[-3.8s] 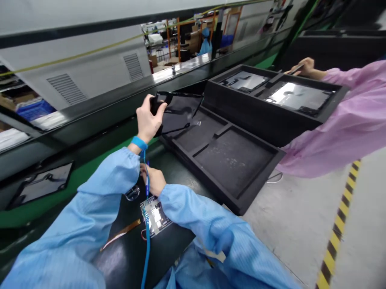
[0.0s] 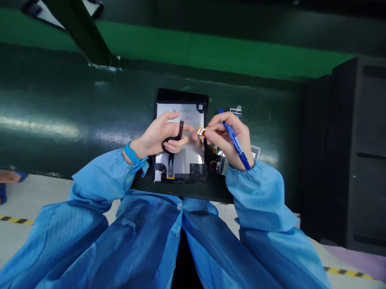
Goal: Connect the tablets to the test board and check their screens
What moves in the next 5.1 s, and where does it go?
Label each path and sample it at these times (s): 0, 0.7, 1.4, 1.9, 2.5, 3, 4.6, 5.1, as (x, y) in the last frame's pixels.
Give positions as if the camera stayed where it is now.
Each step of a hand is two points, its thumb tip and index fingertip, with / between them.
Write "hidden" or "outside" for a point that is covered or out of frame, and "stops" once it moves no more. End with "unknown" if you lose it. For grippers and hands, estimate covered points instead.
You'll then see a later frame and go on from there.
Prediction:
tablet screen panel: (180, 142) (180, 142) (180, 142) (180, 142) (180, 142) (180, 142) (235, 88) hidden
blue pen: (235, 142) (230, 142) (226, 145) (225, 145) (219, 148) (213, 188) (258, 201) (262, 171)
orange flex cable: (204, 134) (203, 137) (205, 141) (208, 140) (207, 143) (207, 144) hidden (213, 147)
left hand: (186, 112)/(186, 136) (196, 133)/(191, 138) (191, 135)/(190, 142) (191, 137)/(189, 144) (196, 140)/(191, 149) (192, 137)/(191, 143) (166, 101)/(176, 106) unknown
right hand: (202, 132)/(210, 127) (199, 137)/(206, 134) (197, 140)/(203, 138) (195, 140)/(203, 138) (201, 137)/(207, 135) (180, 165)/(191, 177) (276, 166)/(302, 136) (250, 152)/(245, 149)

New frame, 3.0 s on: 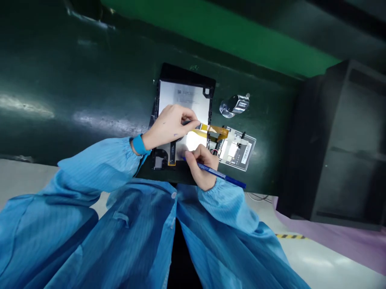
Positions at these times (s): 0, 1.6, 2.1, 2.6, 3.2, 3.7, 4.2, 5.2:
tablet screen panel: (183, 124) (259, 66) hidden hidden (181, 90) (190, 105) (196, 112) (213, 121)
blue pen: (218, 174) (267, 186) (258, 159) (252, 155) (292, 134) (230, 134) (364, 58) (322, 163)
orange flex cable: (214, 130) hidden (221, 134) (221, 134) (221, 134) hidden hidden hidden
left hand: (198, 122)/(196, 129) (177, 74)/(188, 82) unknown
right hand: (184, 152)/(195, 164) (291, 153)/(321, 124) (251, 141)/(245, 138) (248, 139)/(242, 135) (279, 107)/(273, 101) (216, 111)/(229, 86) outside/(324, 19) (280, 180)/(322, 192)

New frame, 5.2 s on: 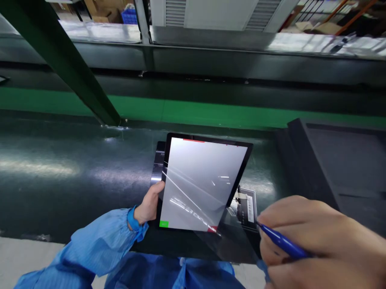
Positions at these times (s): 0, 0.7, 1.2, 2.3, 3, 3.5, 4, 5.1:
tablet screen panel: (201, 185) (194, 185) (201, 197) (191, 203) (196, 191) (199, 185) (195, 188) (198, 183)
blue pen: (285, 243) (299, 276) (269, 170) (239, 137) (250, 138) (277, 146) (262, 141) (256, 137)
clear protective film: (208, 215) (212, 219) (216, 194) (156, 136) (156, 116) (154, 123) (139, 132) (147, 131)
left hand: (165, 182)/(175, 184) (162, 181)/(175, 185) (176, 183)/(184, 189) (160, 166)/(181, 169) (163, 170)/(183, 174) (163, 171)/(181, 171) (161, 171)/(181, 168) (161, 169)/(184, 172)
right hand: (256, 264)/(298, 282) (268, 282)/outside (224, 155)/(235, 163) (227, 126)/(216, 112) (232, 125)/(225, 109) (250, 123)/(243, 106) (240, 119)/(230, 110) (241, 121)/(225, 116)

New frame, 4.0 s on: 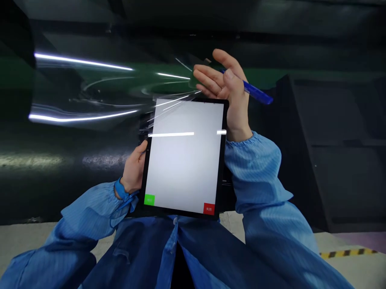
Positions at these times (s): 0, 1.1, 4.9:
blue pen: (250, 89) (244, 91) (141, 258)
clear protective film: (109, 92) (123, 96) (142, 202)
left hand: (147, 143)/(168, 138) (147, 141)/(171, 141) (151, 161)/(170, 154)
right hand: (227, 62)/(217, 53) (229, 72)/(211, 68) (160, 276)/(152, 263)

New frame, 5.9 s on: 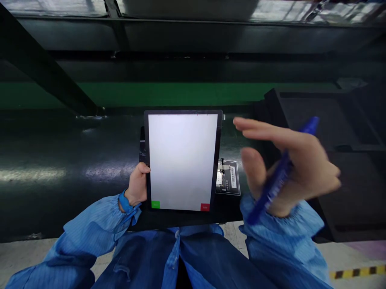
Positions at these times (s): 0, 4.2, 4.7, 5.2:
blue pen: (282, 171) hidden hidden (215, 205)
left hand: (149, 169)/(170, 159) (149, 176)/(166, 171) (150, 176)/(163, 170) (151, 166)/(167, 154)

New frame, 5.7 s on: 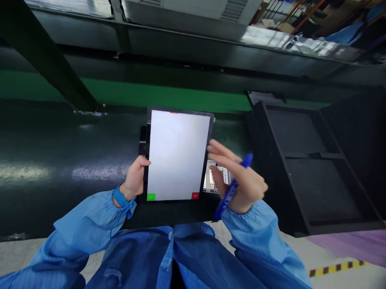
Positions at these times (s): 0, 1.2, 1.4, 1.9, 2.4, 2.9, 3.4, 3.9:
tablet screen panel: (178, 156) (169, 152) (158, 134) (160, 212) (159, 176) (166, 174) (166, 174) (160, 176)
blue pen: (233, 187) (233, 184) (220, 181) (227, 149) (219, 146) (203, 164) (194, 170) (218, 151)
orange flex cable: hidden hidden hidden hidden (204, 163) (194, 166) (189, 172) (186, 169)
left hand: (149, 160)/(166, 151) (146, 154)/(152, 146) (156, 169)/(152, 162) (135, 194)/(160, 190) (141, 166)/(158, 157) (171, 166)/(179, 157) (180, 169)/(179, 173) (141, 174)/(134, 176)
right hand: (210, 166)/(206, 156) (220, 164)/(215, 164) (195, 170)/(195, 168) (206, 146)/(218, 129) (214, 150)/(226, 140) (197, 166)/(210, 160) (189, 170)/(201, 165) (207, 145)/(213, 147)

